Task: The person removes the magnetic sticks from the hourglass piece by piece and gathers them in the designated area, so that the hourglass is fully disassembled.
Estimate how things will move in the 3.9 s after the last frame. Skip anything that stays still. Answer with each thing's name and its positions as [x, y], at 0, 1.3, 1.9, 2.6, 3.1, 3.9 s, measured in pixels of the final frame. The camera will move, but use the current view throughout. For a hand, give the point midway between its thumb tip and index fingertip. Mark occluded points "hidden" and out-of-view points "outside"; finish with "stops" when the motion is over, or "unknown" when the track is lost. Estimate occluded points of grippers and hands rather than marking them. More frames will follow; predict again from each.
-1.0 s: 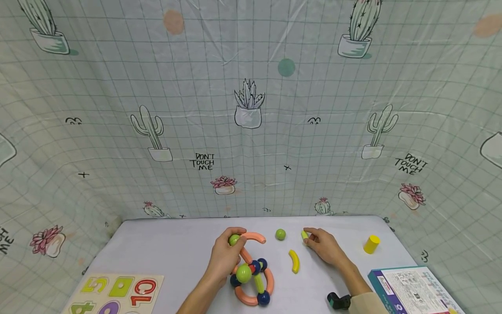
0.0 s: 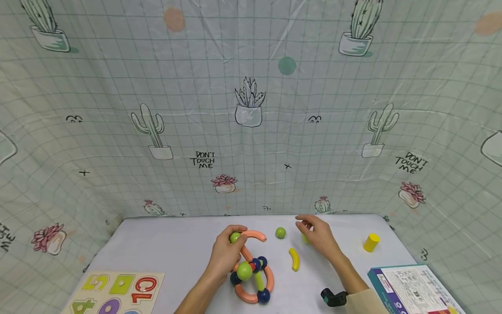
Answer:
curved salmon magnetic stick: [255, 234] [256, 241] [256, 234] [260, 229] [265, 228] [292, 242]
right hand: [297, 220] [253, 239] [254, 235] [259, 230] [264, 227] [289, 240]

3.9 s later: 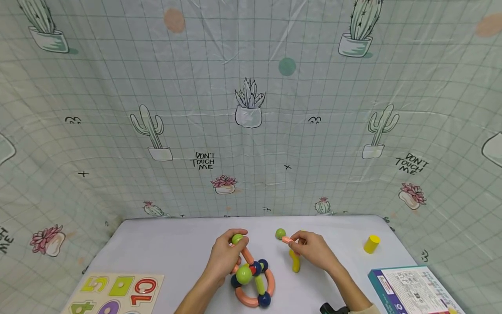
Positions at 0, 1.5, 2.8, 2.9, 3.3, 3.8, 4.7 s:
curved salmon magnetic stick: [292, 243] [301, 259] [298, 268] hidden hidden hidden hidden
right hand: [289, 242] [301, 254] [265, 236] [257, 234] [245, 238] stops

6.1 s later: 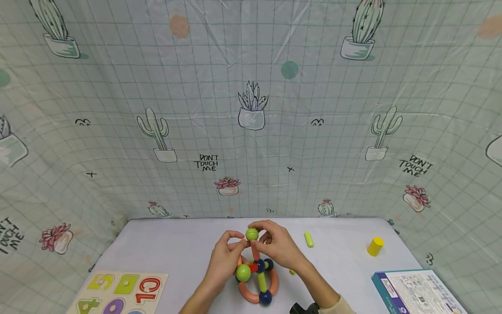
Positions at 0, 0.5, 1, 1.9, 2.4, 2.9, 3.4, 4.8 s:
green magnetic ball: [252, 235] [252, 234] [252, 233] [251, 234] [251, 233] [253, 227] [258, 224] [271, 232]
right hand: [251, 233] [252, 233] [251, 233] [251, 231] [251, 231] [253, 225] [257, 223] [271, 230]

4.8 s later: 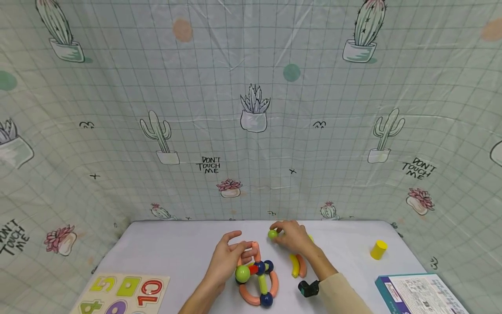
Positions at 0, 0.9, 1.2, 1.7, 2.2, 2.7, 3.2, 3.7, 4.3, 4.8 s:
right hand: [273, 233] [275, 234] [274, 234] [274, 234] [275, 234] [267, 225] [258, 249] [257, 253] [257, 253] [260, 247]

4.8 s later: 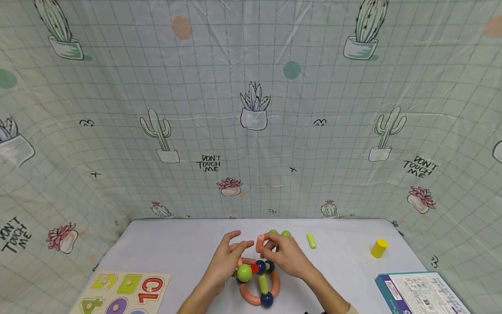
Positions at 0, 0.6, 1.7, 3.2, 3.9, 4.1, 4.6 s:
short straight salmon magnetic stick: [260, 243] [261, 243] [312, 232] [313, 240] stops
curved salmon magnetic stick: [246, 261] [246, 261] [246, 260] [246, 260] [248, 258] [248, 259] [249, 242]
right hand: [260, 245] [262, 244] [312, 233] [317, 239] [283, 234] [255, 241] [250, 240]

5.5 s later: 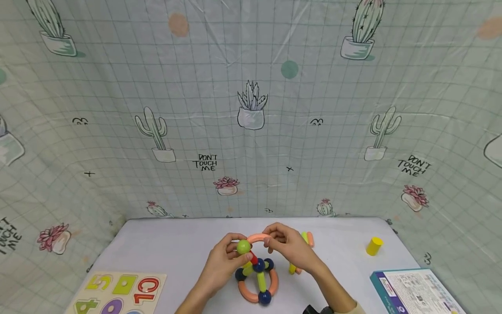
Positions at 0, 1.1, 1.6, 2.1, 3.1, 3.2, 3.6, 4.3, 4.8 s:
curved salmon magnetic stick: [259, 237] [263, 253] [264, 257] [275, 254] [308, 263] stops
right hand: [265, 236] [259, 246] [260, 250] [271, 246] [306, 256] stops

